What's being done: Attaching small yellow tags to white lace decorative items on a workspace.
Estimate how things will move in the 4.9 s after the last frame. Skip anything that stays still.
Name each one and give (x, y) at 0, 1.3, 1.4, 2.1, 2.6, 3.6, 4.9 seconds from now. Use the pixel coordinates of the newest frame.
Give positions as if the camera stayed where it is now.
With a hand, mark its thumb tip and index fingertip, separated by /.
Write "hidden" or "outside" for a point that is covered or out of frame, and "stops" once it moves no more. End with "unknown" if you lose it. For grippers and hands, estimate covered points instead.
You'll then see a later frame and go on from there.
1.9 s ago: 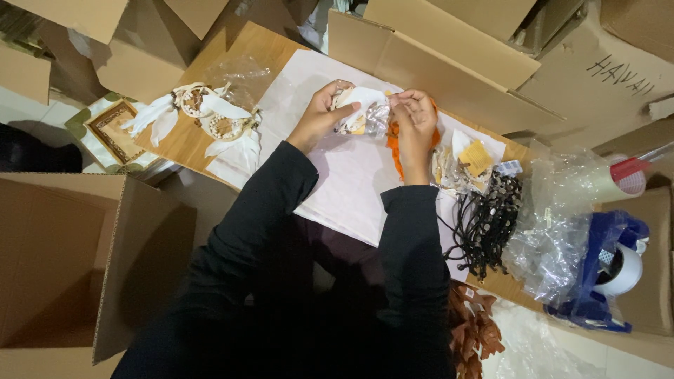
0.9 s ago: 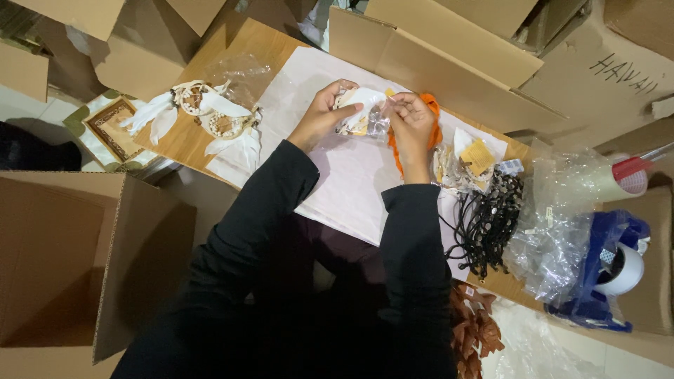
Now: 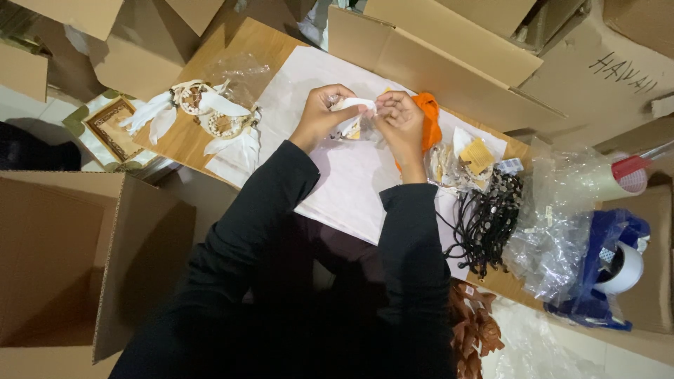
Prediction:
left hand: (365, 110)/(359, 100) (363, 101)/(355, 94) (364, 102)/(356, 95) (361, 107)/(359, 97) (361, 108)/(359, 97) (354, 93)/(347, 86) (362, 101)/(355, 93)
right hand: (370, 113)/(380, 98) (364, 116)/(372, 105) (365, 116)/(370, 106) (361, 114)/(372, 115) (363, 113)/(368, 115) (372, 113)/(368, 99) (367, 120)/(375, 111)

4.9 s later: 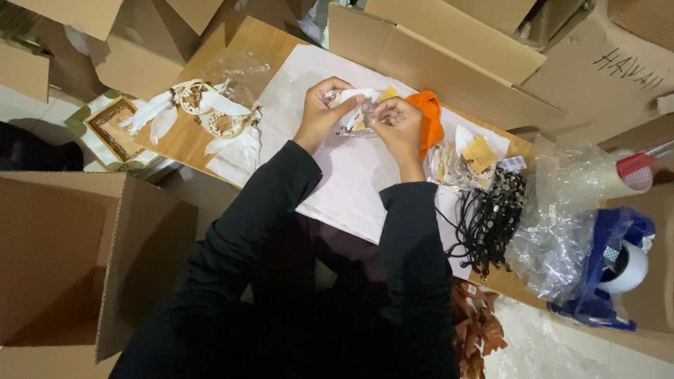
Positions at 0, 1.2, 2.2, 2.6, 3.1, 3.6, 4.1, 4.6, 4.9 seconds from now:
white dreamcatcher in clear bag with yellow tag: (355, 111) (352, 108) (355, 110) (358, 113) (365, 125) (360, 125) (360, 119) (361, 112) (358, 112)
left hand: (363, 100)/(356, 92) (357, 91)/(351, 85) (362, 96)/(353, 90) (365, 101)/(358, 94) (362, 106)/(367, 102) (364, 100)/(367, 93) (358, 94)/(361, 89) (354, 88)/(355, 83) (349, 86)/(351, 83)
right hand: (369, 119)/(377, 110) (394, 102)/(394, 103) (374, 99)/(390, 88) (382, 98)/(390, 91) (387, 97)/(391, 94) (371, 104)/(369, 94) (382, 103)/(378, 89) (394, 100)/(382, 88) (392, 103)/(379, 97)

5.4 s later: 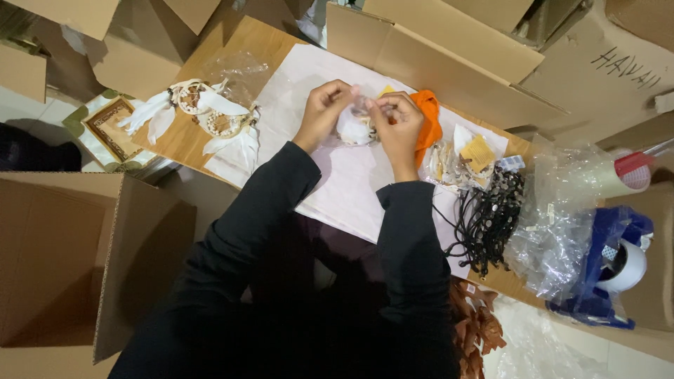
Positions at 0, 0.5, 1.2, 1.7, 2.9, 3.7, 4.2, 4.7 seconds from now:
white dreamcatcher in clear bag with yellow tag: (356, 120) (364, 118) (357, 123) (358, 127) (357, 117) (356, 102) (406, 86) (479, 155)
left hand: (353, 91)/(357, 95) (357, 90)/(360, 93) (369, 104)/(363, 99) (371, 102)/(364, 117) (352, 88)/(366, 71) (337, 76)/(352, 65) (327, 77)/(350, 73) (328, 75)/(347, 73)
right hand: (369, 103)/(375, 102) (390, 95)/(396, 85) (381, 97)/(374, 103) (381, 96)/(374, 107) (362, 106)/(359, 91) (362, 105)/(374, 96) (418, 95)/(436, 86) (490, 152)/(502, 150)

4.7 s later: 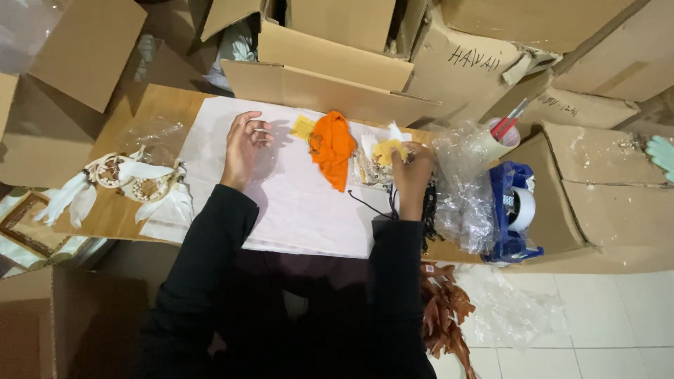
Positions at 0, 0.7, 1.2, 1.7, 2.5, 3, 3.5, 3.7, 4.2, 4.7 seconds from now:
white lace dreamcatcher with feathers: (105, 173) (105, 173) (105, 173) (105, 173) (103, 170) (111, 171) (85, 191) (83, 190) (245, 140) (263, 144)
left hand: (239, 119)/(257, 113) (238, 119)/(250, 116) (237, 115)/(246, 114) (164, 169)/(166, 165) (132, 191)/(122, 183) (129, 187)/(113, 183) (54, 197)/(60, 191) (43, 194)/(50, 189) (243, 113)/(245, 108) (263, 124)/(268, 121)
right hand: (396, 147)/(405, 143) (319, 150)/(329, 129) (269, 157)/(269, 139) (271, 147)/(269, 142) (264, 144)/(263, 142) (265, 147)/(264, 142) (265, 149)/(263, 143) (265, 149)/(263, 143) (301, 129)/(295, 108) (270, 132)/(269, 121)

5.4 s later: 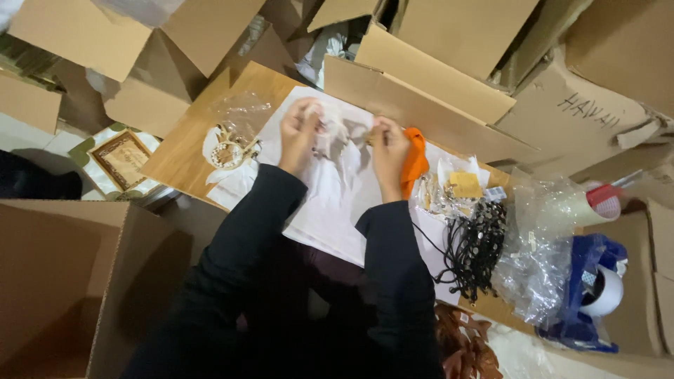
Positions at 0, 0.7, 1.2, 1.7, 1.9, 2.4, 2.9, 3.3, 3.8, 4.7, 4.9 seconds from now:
white lace dreamcatcher with feathers: (331, 132) (344, 145) (334, 162) (337, 159) (339, 159) (328, 168) (353, 139) (335, 157) (345, 145) (338, 156) (339, 155)
orange cloth: (415, 157) (398, 149) (341, 134) (355, 136) (361, 140) (347, 142) (393, 135) (355, 142) (379, 133) (360, 146) (360, 147)
left hand: (315, 110)/(316, 101) (347, 130)/(350, 122) (344, 141)/(352, 135) (348, 135)/(357, 129) (352, 134)/(361, 129) (341, 127)/(351, 121) (348, 131)/(350, 127) (345, 134)/(348, 134) (350, 132)/(354, 131) (346, 137)/(358, 132) (350, 135)/(361, 134)
right hand: (376, 125)/(374, 121) (396, 154)/(417, 146) (346, 136)/(346, 120) (356, 126)/(363, 111) (370, 123)/(367, 118) (349, 126)/(349, 116) (425, 124)/(407, 114) (357, 123)/(355, 116) (396, 110)/(399, 104) (351, 127)/(359, 118) (366, 123)/(364, 125)

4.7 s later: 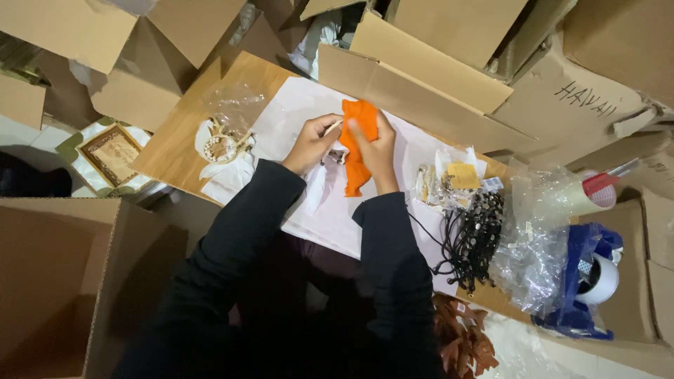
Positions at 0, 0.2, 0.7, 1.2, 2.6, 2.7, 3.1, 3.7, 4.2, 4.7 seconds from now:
white lace dreamcatcher with feathers: (336, 149) (337, 149) (338, 146) (336, 146) (337, 137) (342, 135) (345, 133) (340, 138) (346, 126) (344, 140)
orange cloth: (358, 139) (358, 140) (362, 135) (358, 140) (359, 139) (366, 135) (373, 133) (364, 132) (381, 127) (372, 130)
left hand: (344, 130)/(356, 125) (348, 128)/(360, 127) (348, 125)/(358, 122) (346, 123)/(356, 120) (342, 121)/(352, 117) (344, 120)/(353, 115) (339, 118)/(349, 112) (337, 120)/(340, 121) (336, 114)/(335, 116) (351, 132)/(350, 129)
right hand: (349, 120)/(356, 110) (364, 115)/(361, 117) (368, 114)/(365, 115) (357, 118)/(359, 117) (365, 119)/(367, 112) (381, 115)/(378, 109) (392, 108)/(392, 108) (380, 117)/(374, 107) (404, 122)/(397, 105) (373, 114)/(381, 107)

